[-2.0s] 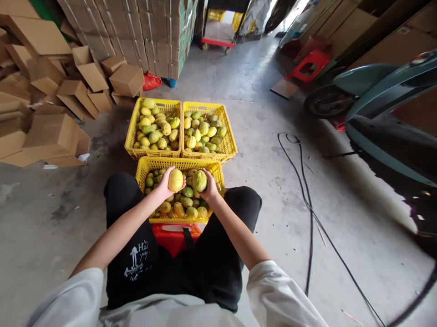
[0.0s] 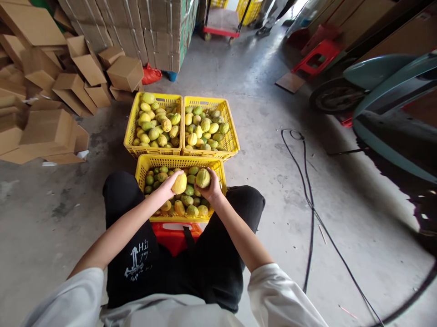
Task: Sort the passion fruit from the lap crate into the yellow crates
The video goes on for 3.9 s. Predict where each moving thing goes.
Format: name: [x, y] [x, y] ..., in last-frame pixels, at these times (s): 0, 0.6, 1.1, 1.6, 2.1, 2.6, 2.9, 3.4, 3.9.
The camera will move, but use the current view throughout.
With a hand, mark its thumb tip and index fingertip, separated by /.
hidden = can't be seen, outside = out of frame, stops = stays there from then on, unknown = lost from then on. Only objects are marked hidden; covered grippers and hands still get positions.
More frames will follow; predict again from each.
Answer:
left hand: [183, 171]/[182, 174] [181, 169]/[183, 173] [174, 173]/[182, 174] [181, 169]/[181, 173] [175, 172]/[181, 173] [183, 170]/[181, 172] [179, 171]/[180, 175] [184, 171]/[183, 175] [180, 172]/[180, 177]
right hand: [207, 167]/[204, 170] [206, 167]/[203, 170] [204, 168]/[200, 170] [204, 165]/[203, 170] [205, 170]/[206, 168] [201, 167]/[203, 169] [203, 168]/[206, 170] [202, 172]/[205, 170] [195, 179]/[199, 171]

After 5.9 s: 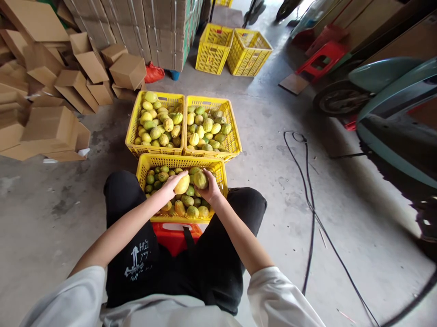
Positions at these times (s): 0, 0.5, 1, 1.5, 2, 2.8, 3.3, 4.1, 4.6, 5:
left hand: [186, 171]/[183, 172] [179, 170]/[182, 174] [187, 172]/[184, 174] [188, 172]/[187, 176] [172, 167]/[178, 170] [174, 168]/[181, 170] [181, 165]/[181, 169] [180, 169]/[180, 173] [184, 171]/[182, 172] unknown

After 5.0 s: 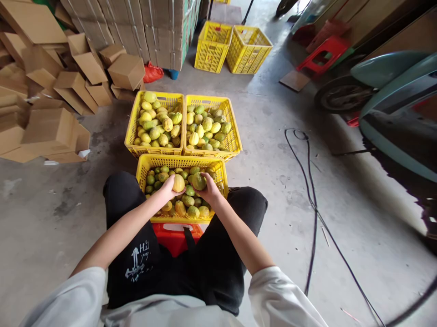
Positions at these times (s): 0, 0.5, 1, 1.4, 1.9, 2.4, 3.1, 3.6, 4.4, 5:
green passion fruit: [199, 182] [197, 182] [201, 164] hidden hidden hidden hidden hidden hidden hidden
right hand: [199, 171]/[200, 174] [197, 173]/[197, 175] [209, 161]/[202, 159] [219, 156]/[209, 150] [228, 159]/[222, 166] [235, 181]/[233, 190] [241, 187]/[237, 194] [209, 199]/[208, 202] [178, 205]/[175, 201] [176, 206]/[180, 201]

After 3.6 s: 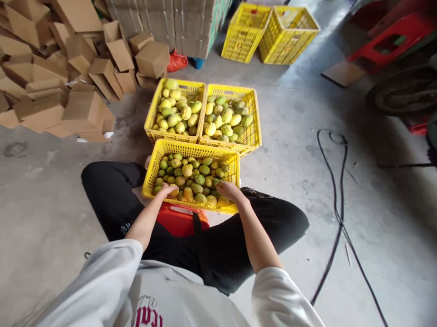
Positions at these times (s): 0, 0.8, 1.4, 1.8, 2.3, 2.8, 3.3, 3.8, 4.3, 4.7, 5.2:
left hand: [182, 184]/[172, 182] [178, 195]/[175, 186] [181, 191]/[175, 182] [185, 194]/[179, 184] [180, 185]/[173, 183] [169, 175]/[170, 177] stops
right hand: [219, 187]/[218, 189] [188, 190]/[185, 185] [186, 191]/[190, 187] [190, 187]/[195, 182] [188, 190]/[192, 183] unknown

